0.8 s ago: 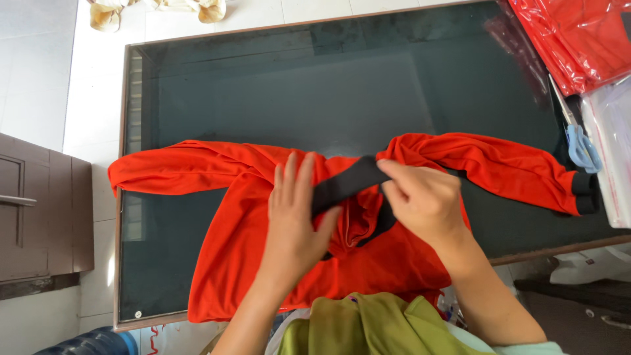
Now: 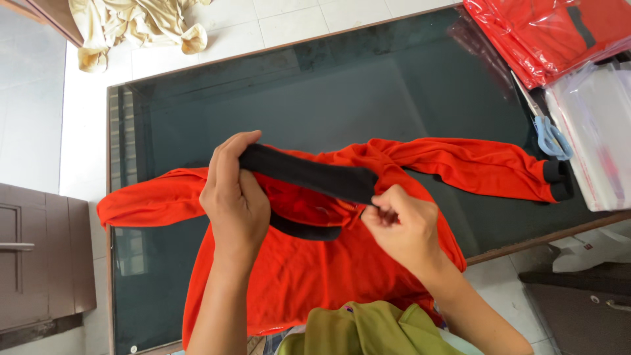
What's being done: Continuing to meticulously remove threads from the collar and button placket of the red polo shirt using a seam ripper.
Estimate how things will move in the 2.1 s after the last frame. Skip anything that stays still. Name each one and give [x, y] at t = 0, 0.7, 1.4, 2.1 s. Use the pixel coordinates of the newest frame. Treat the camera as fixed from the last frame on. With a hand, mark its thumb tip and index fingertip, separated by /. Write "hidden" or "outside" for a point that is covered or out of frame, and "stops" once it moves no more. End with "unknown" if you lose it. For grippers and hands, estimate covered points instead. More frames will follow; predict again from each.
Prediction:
red polo shirt with black collar: [320, 242] [328, 238] [328, 257] [327, 254]
left hand: [231, 176]/[257, 142] [250, 252]/[277, 226] [258, 212]/[260, 226] [257, 207]/[247, 228]
right hand: [374, 208]/[375, 209] [405, 259]/[382, 241] [394, 172]/[393, 156] [490, 247]/[481, 252]

